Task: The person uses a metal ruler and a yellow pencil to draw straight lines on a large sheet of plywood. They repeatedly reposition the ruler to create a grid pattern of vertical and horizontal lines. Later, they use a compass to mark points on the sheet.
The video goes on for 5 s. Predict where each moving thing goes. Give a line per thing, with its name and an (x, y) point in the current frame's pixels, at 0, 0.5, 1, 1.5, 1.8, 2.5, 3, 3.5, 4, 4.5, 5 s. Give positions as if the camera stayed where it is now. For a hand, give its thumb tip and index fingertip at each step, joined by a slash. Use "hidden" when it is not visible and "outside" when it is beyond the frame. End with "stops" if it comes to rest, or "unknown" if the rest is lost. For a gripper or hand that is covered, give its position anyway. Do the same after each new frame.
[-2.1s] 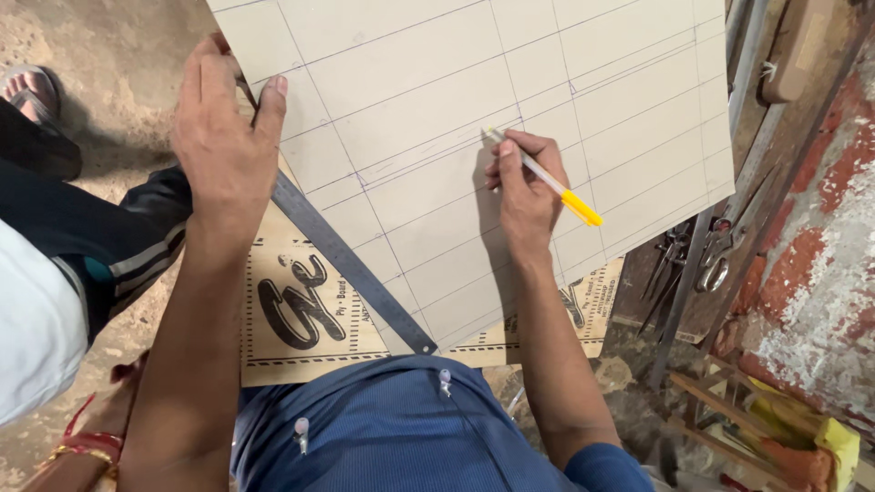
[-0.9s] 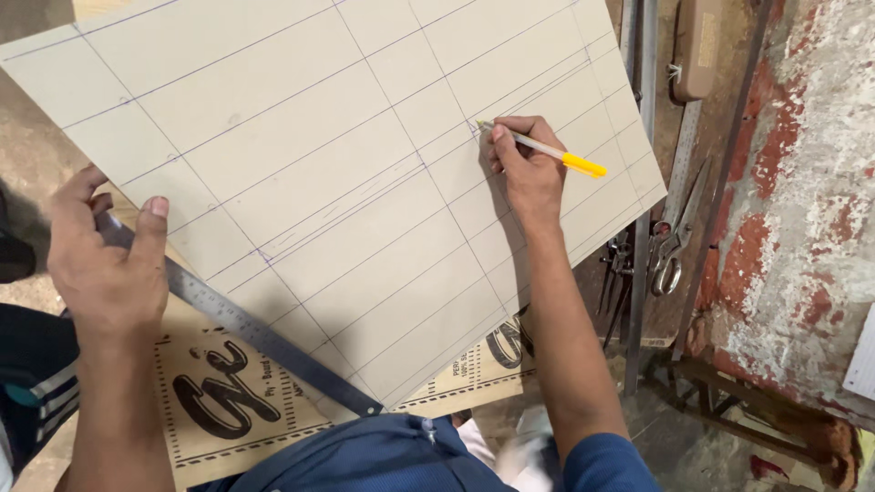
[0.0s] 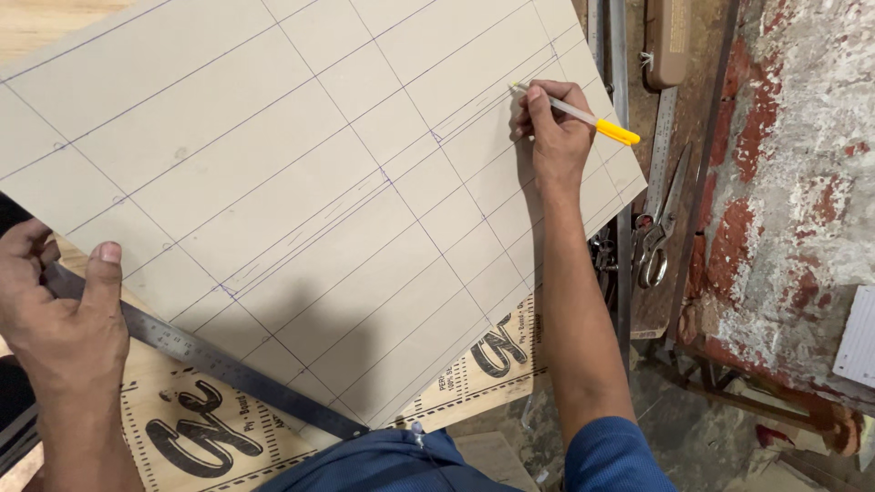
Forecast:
large grid-lined beige sheet: (328, 184) (323, 193) (320, 197) (299, 206) (303, 209) (337, 209) (368, 209) (392, 204) (370, 213) (369, 215) (358, 164)
short steel ruler: (198, 353) (199, 377) (193, 348) (194, 385) (198, 386) (195, 340) (193, 303) (255, 301) (248, 306) (254, 307) (236, 317)
yellow-capped pen: (577, 115) (587, 110) (586, 112) (555, 69) (558, 65) (402, 346) (391, 366) (389, 342) (387, 344) (390, 346) (389, 366)
left hand: (110, 246)/(56, 228) (107, 269)/(76, 259) (46, 222)/(34, 217) (27, 291)/(17, 290) (52, 303)/(52, 313) unknown
right hand: (532, 90)/(530, 91) (552, 79)/(549, 82) (541, 75)/(537, 76) (505, 52)/(503, 49) (514, 52)/(512, 48) (366, 327)/(356, 313) (355, 353)/(328, 320) (335, 337)/(339, 324) (330, 336)/(338, 324) (333, 339)/(338, 329) (335, 357)/(339, 346)

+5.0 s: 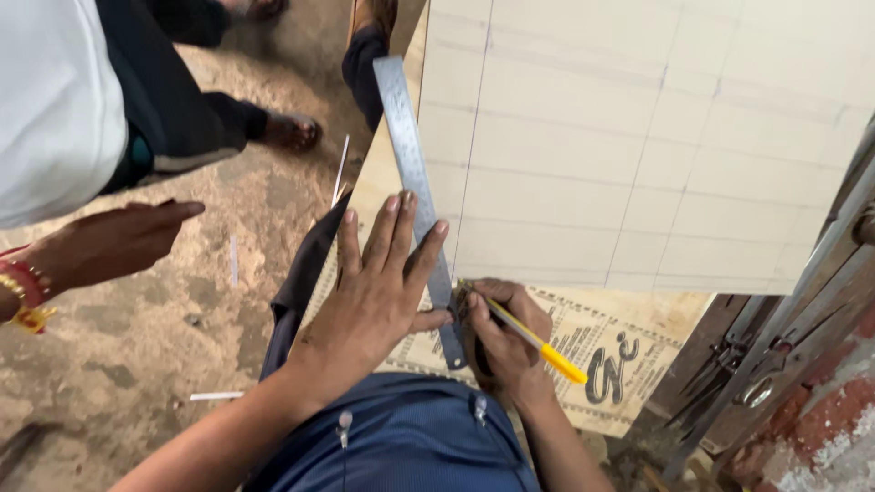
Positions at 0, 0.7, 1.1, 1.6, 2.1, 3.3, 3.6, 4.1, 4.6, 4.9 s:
large grid-lined beige sheet: (636, 137) (604, 186) (596, 187) (595, 188) (594, 188) (598, 197) (610, 202) (517, 195) stops
short steel ruler: (420, 212) (422, 217) (422, 219) (422, 216) (424, 217) (423, 220) (429, 224) (548, 239) stops
yellow-capped pen: (522, 332) (523, 332) (519, 330) (518, 330) (509, 325) (517, 329) (525, 331) (617, 333) (607, 334) (609, 333)
left hand: (450, 322)/(437, 222) (450, 322)/(435, 216) (452, 318)/(435, 214) (451, 318)/(439, 212) (450, 314)/(441, 209) (439, 318)/(415, 202) (441, 316)/(429, 205) (513, 328)/(564, 227) (518, 323)/(576, 229) (519, 319)/(579, 228)
right hand: (473, 295)/(482, 288) (472, 292)/(483, 286) (467, 289)/(478, 282) (463, 291)/(475, 283) (463, 284)/(472, 274) (464, 285)/(476, 281) (474, 292)/(485, 288) (576, 290)/(582, 282) (565, 289)/(570, 282) (565, 288)/(570, 282)

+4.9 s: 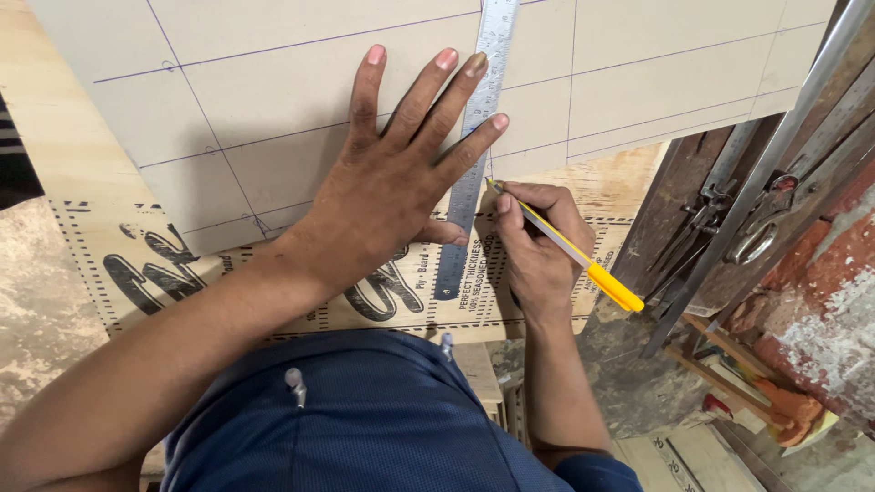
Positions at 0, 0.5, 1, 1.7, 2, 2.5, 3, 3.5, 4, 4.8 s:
large grid-lined beige sheet: (417, 89) (412, 86) (414, 83) (417, 78) (414, 77) outside outside (553, 14) (527, 16) (486, 6)
short steel ruler: (474, 137) (475, 134) (476, 132) (479, 129) (483, 130) (348, 128) (347, 123) (320, 118) (314, 111) (296, 101)
yellow-capped pen: (565, 245) (563, 243) (558, 244) (564, 234) (570, 249) (633, 235) (594, 202) (499, 229) (554, 203) (644, 164)
left hand: (457, 247)/(503, 118) (455, 252)/(508, 124) (454, 251)/(510, 124) (456, 250)/(508, 122) (458, 251)/(509, 123) (394, 250)/(367, 116) (392, 244)/(365, 114) (376, 246)/(339, 105) (371, 250)/(334, 112) (376, 253)/(325, 113)
right hand: (506, 198)/(512, 189) (500, 198)/(509, 190) (504, 193)/(512, 183) (510, 188)/(517, 181) (512, 197)/(520, 195) (581, 181)/(583, 174) (548, 160)/(555, 151) (449, 195)/(453, 178) (504, 167)/(507, 152) (620, 114)/(616, 107)

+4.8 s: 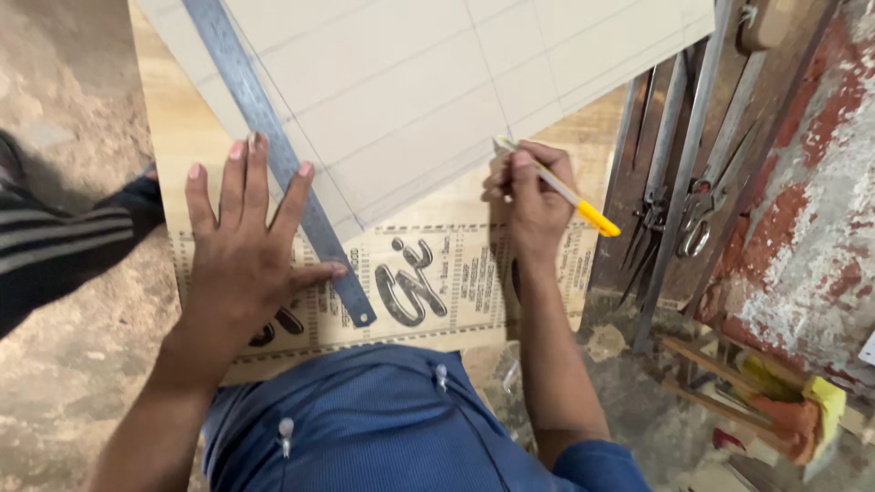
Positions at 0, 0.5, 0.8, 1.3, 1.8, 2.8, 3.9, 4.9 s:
large grid-lined beige sheet: (417, 82) (337, 20) (301, 88) (282, 131) (286, 132) (279, 135) (285, 126) (306, 126)
short steel ruler: (280, 157) (297, 156) (297, 141) (352, 164) (349, 163) (349, 164) (420, 161) (479, 161)
yellow-capped pen: (561, 187) outside (593, 168) (466, 254) (463, 251) (457, 251) (566, 244) (546, 238)
left hand: (350, 274)/(303, 166) (365, 263)/(314, 161) (359, 254)/(320, 148) (393, 249)/(362, 145) (393, 255)/(357, 143) (391, 257)/(359, 138) (413, 263)/(433, 153) (467, 229)/(501, 141)
right hand: (534, 152)/(531, 148) outside (588, 112)/(601, 105) (413, 224)/(420, 211) (410, 221)/(417, 213) (401, 220)/(409, 211) (528, 207)/(533, 202) (499, 197)/(505, 195)

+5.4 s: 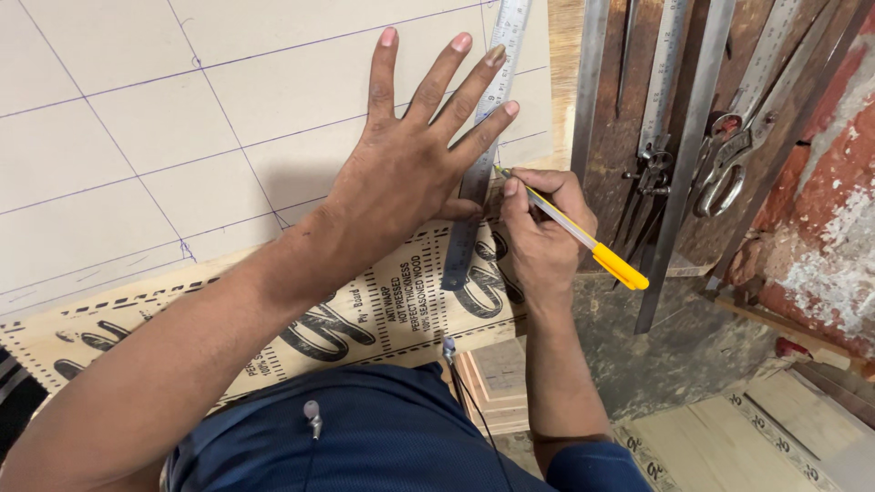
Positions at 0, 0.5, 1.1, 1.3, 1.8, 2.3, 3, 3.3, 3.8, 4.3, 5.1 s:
large grid-lined beige sheet: (260, 123) (253, 127) (254, 130) (257, 133) (256, 135) (256, 131) (200, 128) (159, 137) (140, 147) (135, 147) (195, 100)
short steel ruler: (484, 137) (484, 136) (485, 136) (488, 136) (485, 136) (488, 134) (217, 196) (231, 182) (234, 181) (230, 176) (209, 155)
yellow-capped pen: (574, 230) (586, 205) (590, 213) (586, 210) (585, 217) (588, 223) (447, 265) (417, 254) (415, 255) (420, 246) (492, 219)
left hand: (472, 224)/(514, 109) (473, 224)/(513, 111) (475, 223)/(515, 110) (476, 220)/(517, 107) (478, 219)/(518, 102) (480, 219)/(520, 103) (324, 260)/(272, 139) (330, 259)/(284, 143) (328, 250)/(278, 137) (323, 250)/(272, 134) (326, 243)/(265, 125)
right hand: (514, 180)/(521, 177) (524, 164)/(528, 158) (527, 170)/(531, 167) (526, 167)/(531, 162) (525, 171)/(531, 171) (527, 177)/(535, 177) (407, 220)/(410, 202) (380, 205)/(383, 191) (382, 208)/(388, 199) (389, 203)/(394, 196) (450, 173)/(455, 160)

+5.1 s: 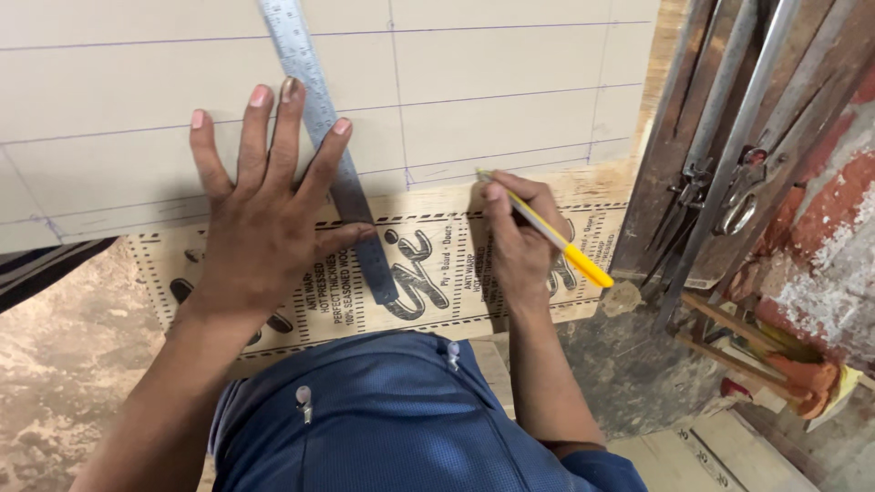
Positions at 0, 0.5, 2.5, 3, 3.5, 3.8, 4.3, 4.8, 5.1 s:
large grid-lined beige sheet: (314, 96) (347, 91) hidden (265, 24) (327, 227) (327, 227) outside outside outside
short steel ruler: (331, 144) (320, 132) (649, 248) (649, 248) (649, 248) (649, 248) (649, 248) (649, 248) hidden
yellow-capped pen: (547, 230) (600, 217) hidden (816, 111) stops
large dark metal spring compass: (704, 55) (704, 55) (704, 55) (776, 105) outside (607, 389) (288, 169) (434, 232) (451, 221)
right hand: (496, 188)/(501, 177) (546, 175)/(549, 168) (753, 81)/(758, 61) unknown

